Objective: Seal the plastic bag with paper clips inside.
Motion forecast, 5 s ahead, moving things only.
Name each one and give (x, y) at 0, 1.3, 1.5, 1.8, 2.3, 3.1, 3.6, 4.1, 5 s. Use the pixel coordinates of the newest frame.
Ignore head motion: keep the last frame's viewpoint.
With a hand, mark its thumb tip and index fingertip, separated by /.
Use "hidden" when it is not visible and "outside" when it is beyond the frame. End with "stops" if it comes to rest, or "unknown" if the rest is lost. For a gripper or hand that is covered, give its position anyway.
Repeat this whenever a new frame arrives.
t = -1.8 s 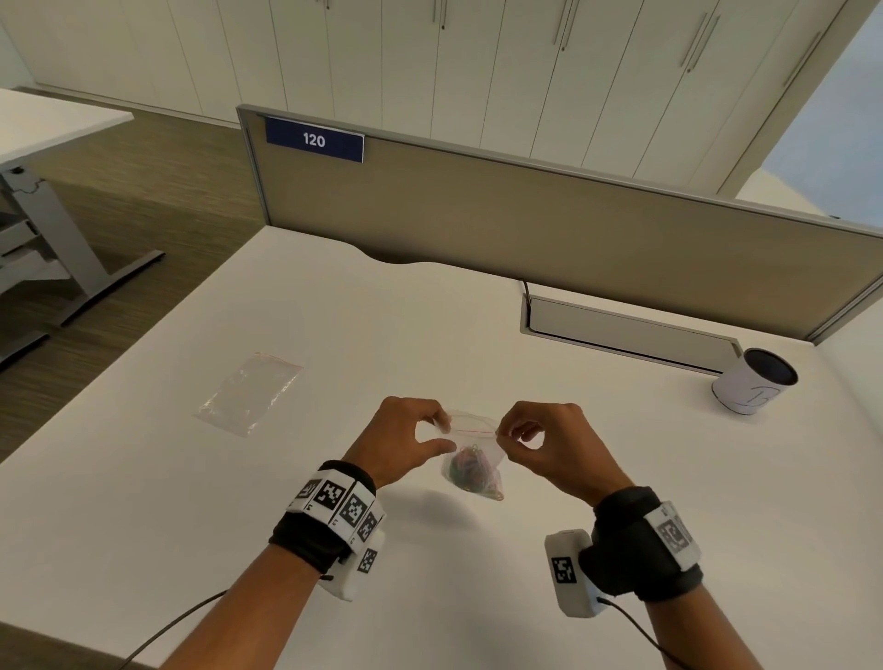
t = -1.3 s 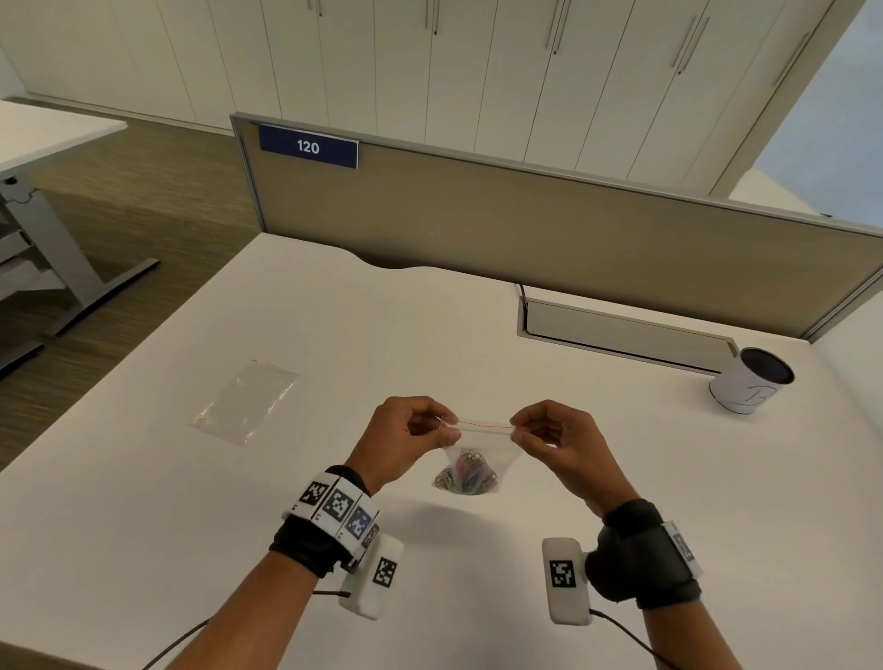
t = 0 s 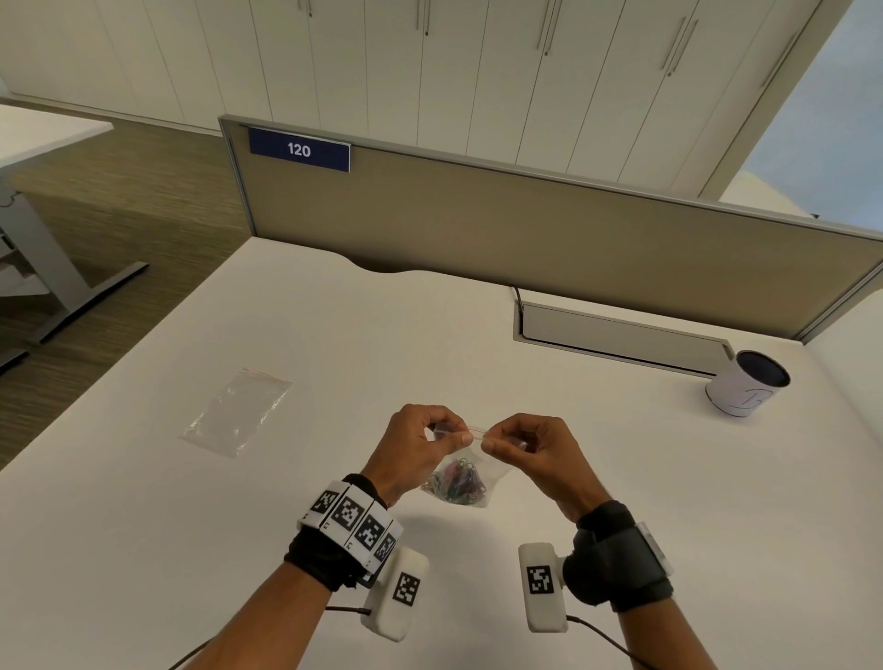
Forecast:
zip bag of colored paper clips: (464, 472) (516, 487) (530, 488) (554, 479) (579, 480) (533, 428) (534, 414) (531, 414) (515, 415)
left hand: (471, 434)/(467, 437) (522, 453)/(517, 453) (540, 450)/(536, 453) (557, 445)/(554, 449) (586, 439)/(576, 434) (530, 395)/(525, 399) (504, 392)/(501, 392) (503, 384)/(504, 389) (502, 377)/(503, 378)
right hand: (486, 442)/(487, 442) (527, 459)/(530, 462) (547, 462)/(549, 459) (580, 454)/(579, 454) (586, 441)/(585, 446) (549, 403)/(549, 407) (563, 393)/(561, 396) (570, 395)/(565, 396) (529, 389)/(541, 384)

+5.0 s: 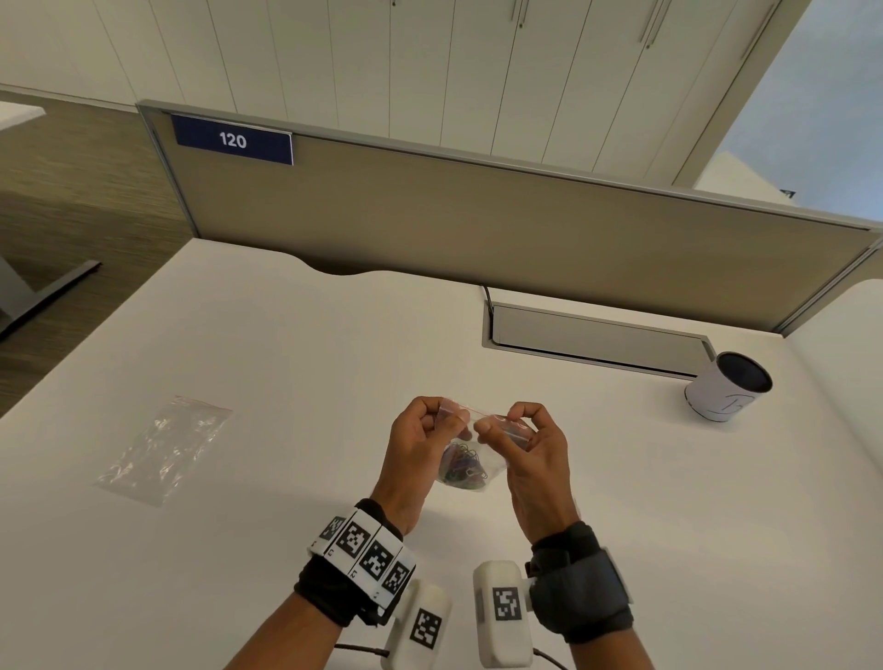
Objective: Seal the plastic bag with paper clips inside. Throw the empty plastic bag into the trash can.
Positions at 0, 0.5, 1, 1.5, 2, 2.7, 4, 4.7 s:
zip bag of colored paper clips: (470, 456) (470, 455) (469, 457) (463, 453) (462, 441) (441, 345) (449, 301) (411, 321)
empty clear plastic bag: (166, 450) (166, 450) (166, 450) (166, 450) (166, 450) (166, 450) (166, 450) (185, 440)
left hand: (456, 411)/(458, 410) (468, 419)/(469, 416) (464, 417)/(465, 415) (457, 417)/(460, 426) (443, 403)/(458, 406) (418, 317)/(429, 332) (441, 350)/(438, 324) (213, 447)/(211, 443)
right hand: (485, 428)/(501, 416) (486, 427)/(506, 417) (493, 432)/(512, 419) (498, 432)/(522, 431) (517, 410)/(530, 408) (468, 326)/(469, 325) (447, 350)/(456, 325) (214, 431)/(231, 408)

